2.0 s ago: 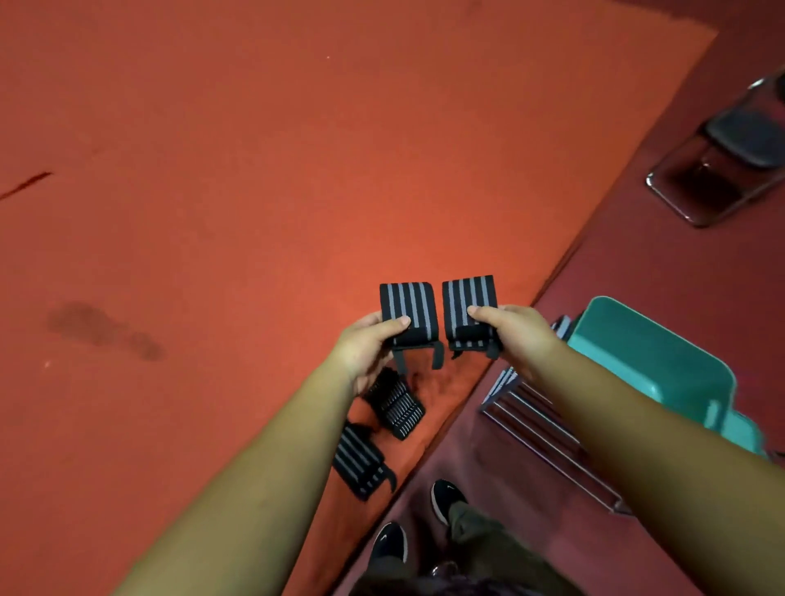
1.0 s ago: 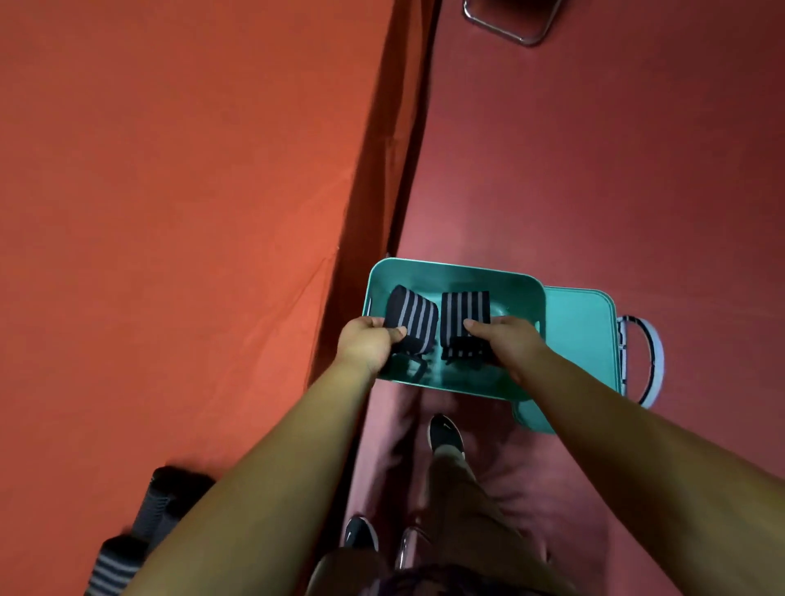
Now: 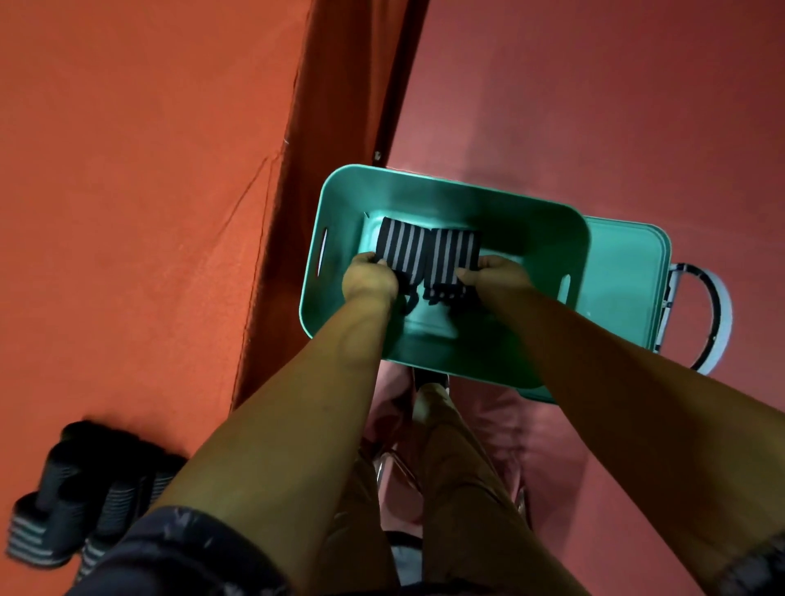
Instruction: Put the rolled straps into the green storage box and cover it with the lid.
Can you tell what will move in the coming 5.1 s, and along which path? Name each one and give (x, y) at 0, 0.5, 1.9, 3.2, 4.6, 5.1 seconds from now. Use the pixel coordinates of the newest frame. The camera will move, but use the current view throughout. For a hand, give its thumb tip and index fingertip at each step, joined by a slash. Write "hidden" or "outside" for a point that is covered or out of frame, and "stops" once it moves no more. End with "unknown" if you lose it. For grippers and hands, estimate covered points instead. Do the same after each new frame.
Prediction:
black strap with wide grey stripes: (402, 249) (396, 241) hidden hidden hidden (190, 382)
black strap with wide grey stripes: (451, 261) (447, 253) hidden hidden hidden (253, 407)
black strap with wide grey stripes: (36, 532) (36, 532) (36, 532) (50, 527) outside outside
black strap with wide grey stripes: (97, 555) (97, 555) hidden (148, 544) outside (16, 404)
left hand: (378, 262)/(374, 256) (394, 275)/(362, 270) outside/(3, 441) (60, 548)/(56, 536) outside outside
right hand: (455, 276)/(461, 269) (451, 270)/(462, 253) (175, 292)/(164, 309) (128, 551)/(153, 499) outside outside/(34, 386)

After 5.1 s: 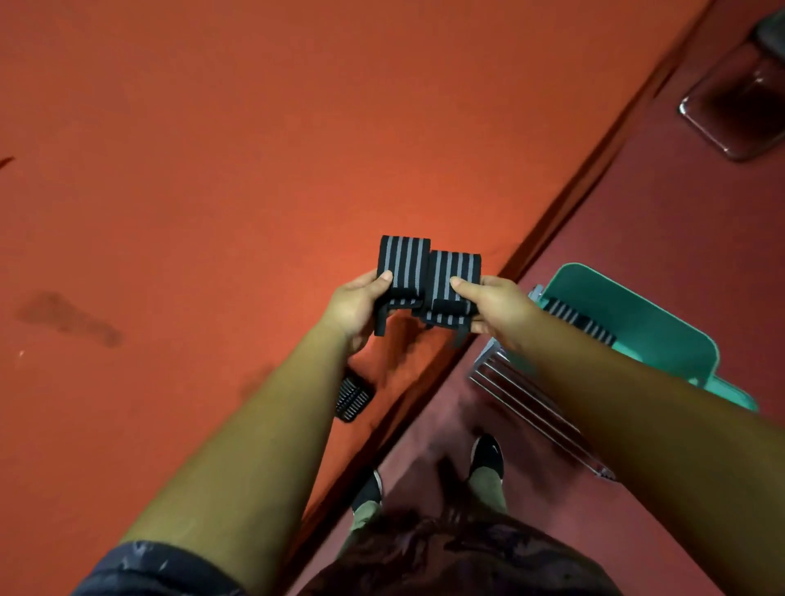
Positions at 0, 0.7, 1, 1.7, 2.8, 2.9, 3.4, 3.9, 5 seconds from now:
black strap with wide grey stripes: (404, 269) (615, 312) (609, 322) (576, 320) (567, 318) stops
black strap with wide grey stripes: (451, 286) (645, 345) (636, 356) (601, 343) (606, 348) stops
rolled black strap with thin stripes: (343, 370) (343, 370) (343, 370) (343, 370) (343, 370) (343, 370) (343, 370) (343, 370) (320, 388)
left hand: (389, 281)/(396, 276) (588, 318)/(590, 322) (591, 330)/(585, 324) (550, 330)/(550, 319) (532, 305)/(540, 310) (502, 308)/(506, 311) (310, 358)/(327, 356) (340, 385)/(328, 360) (319, 410)/(310, 392)
right hand: (451, 282)/(449, 284) (641, 348)/(639, 354) (636, 358)/(632, 366) (608, 348)/(606, 355) (591, 312)/(582, 317) (560, 304)/(552, 309) (411, 332)/(406, 339) (371, 374)/(371, 366) (347, 400)/(355, 379)

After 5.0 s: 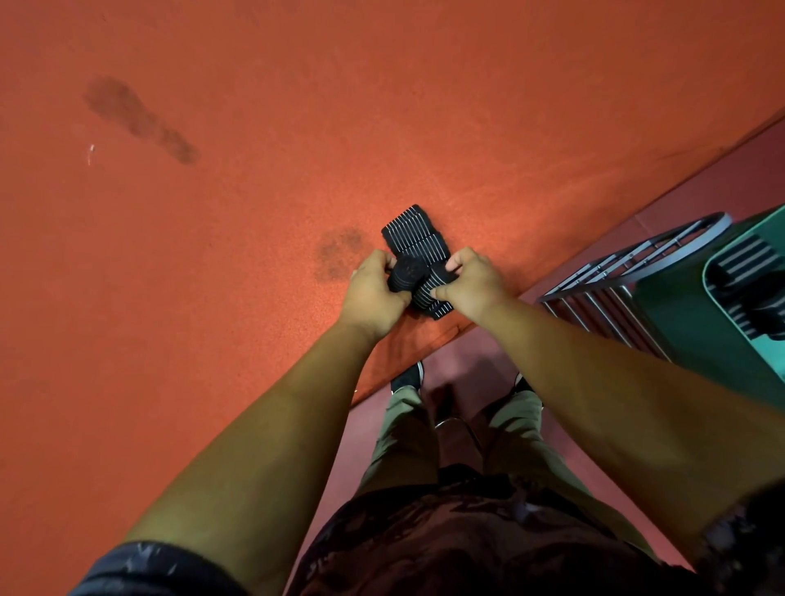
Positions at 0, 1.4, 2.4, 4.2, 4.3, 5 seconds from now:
rolled black strap with thin stripes: (407, 273) (649, 223) outside hidden hidden outside
rolled black strap with thin stripes: (434, 284) (738, 266) outside hidden outside outside
left hand: (406, 298)/(399, 275) (651, 241)/(661, 213) outside outside (742, 227)/(762, 233) (402, 256)/(409, 248)
right hand: (434, 293)/(448, 272) (739, 281)/(758, 255) outside outside outside (496, 250)/(486, 256)

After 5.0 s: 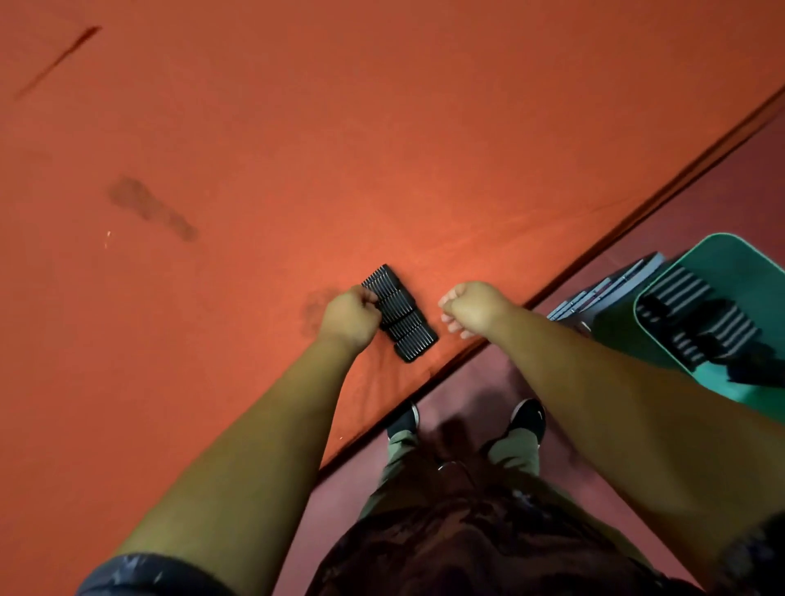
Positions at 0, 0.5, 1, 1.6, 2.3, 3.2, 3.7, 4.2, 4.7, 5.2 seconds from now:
rolled black strap with thin stripes: (394, 305) (387, 299) (382, 307) (482, 257) (767, 351) (747, 374) (741, 376) stops
rolled black strap with thin stripes: (406, 326) (399, 325) (393, 329) (519, 298) outside (782, 386) (773, 395) hidden hidden hidden
left hand: (368, 316)/(375, 308) (377, 315)/(372, 290) (378, 328)/(374, 304) (490, 282)/(486, 252) (751, 361)/(756, 342) (729, 382)/(738, 362) unknown
right hand: (449, 304)/(441, 310) (400, 318)/(407, 293) (398, 337)/(400, 312) (519, 302)/(541, 297) outside (784, 397)/outside outside (728, 310)/(714, 309) (526, 278)/(515, 284) (439, 321)/(434, 330)

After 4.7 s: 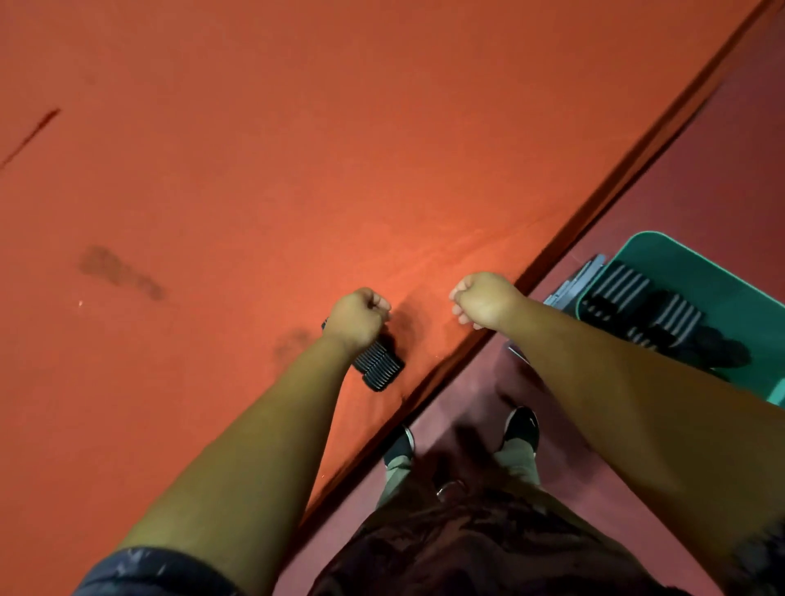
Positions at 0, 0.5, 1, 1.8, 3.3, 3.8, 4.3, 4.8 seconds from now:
rolled black strap with thin stripes: (374, 361) (374, 361) (370, 353) (382, 353) (585, 297) (669, 346) (661, 368) (643, 383)
rolled black strap with thin stripes: (384, 375) (384, 375) (383, 373) (394, 386) (684, 335) (738, 387) (702, 384) (687, 398)
left hand: (378, 316)/(385, 315) (339, 356)/(344, 352) (363, 372)/(355, 352) (383, 366)/(370, 359) (596, 313)/(586, 286) (679, 357)/(681, 342) (674, 377)/(668, 359) (653, 369)/(645, 362)
right hand: (464, 296)/(453, 304) (395, 347)/(391, 356) (379, 379)/(387, 357) (398, 375)/(407, 367) (679, 333)/(694, 332) (746, 394)/(755, 383) (713, 385)/(714, 381) (708, 385)/(705, 376)

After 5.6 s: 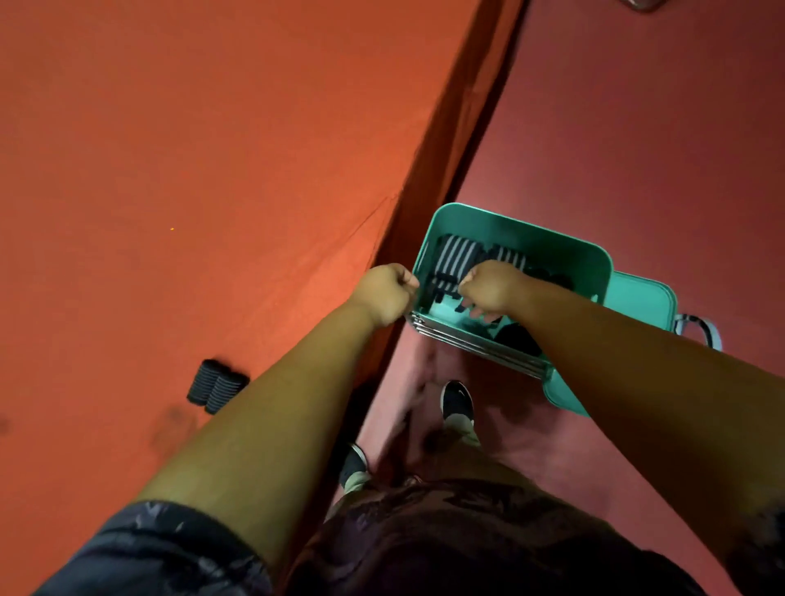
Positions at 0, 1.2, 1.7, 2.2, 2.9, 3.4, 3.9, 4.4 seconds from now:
rolled black strap with thin stripes: (206, 382) (206, 382) (209, 398) (231, 417) (408, 290) (448, 297) (450, 303) (445, 316)
rolled black strap with thin stripes: (227, 392) (227, 392) (227, 412) (255, 420) (451, 308) (481, 311) (479, 311) (472, 325)
left hand: (403, 293)/(411, 294) (180, 420)/(188, 404) (212, 419)/(197, 391) (236, 426)/(217, 412) (405, 304)/(403, 284) (442, 309)/(443, 288) (450, 312)/(444, 295) (437, 289)/(443, 290)
right hand: (467, 292)/(466, 301) (253, 381)/(252, 384) (231, 417)/(234, 393) (261, 427)/(267, 398) (459, 308)/(461, 296) (480, 323)/(483, 304) (480, 323)/(477, 304) (506, 308)/(503, 307)

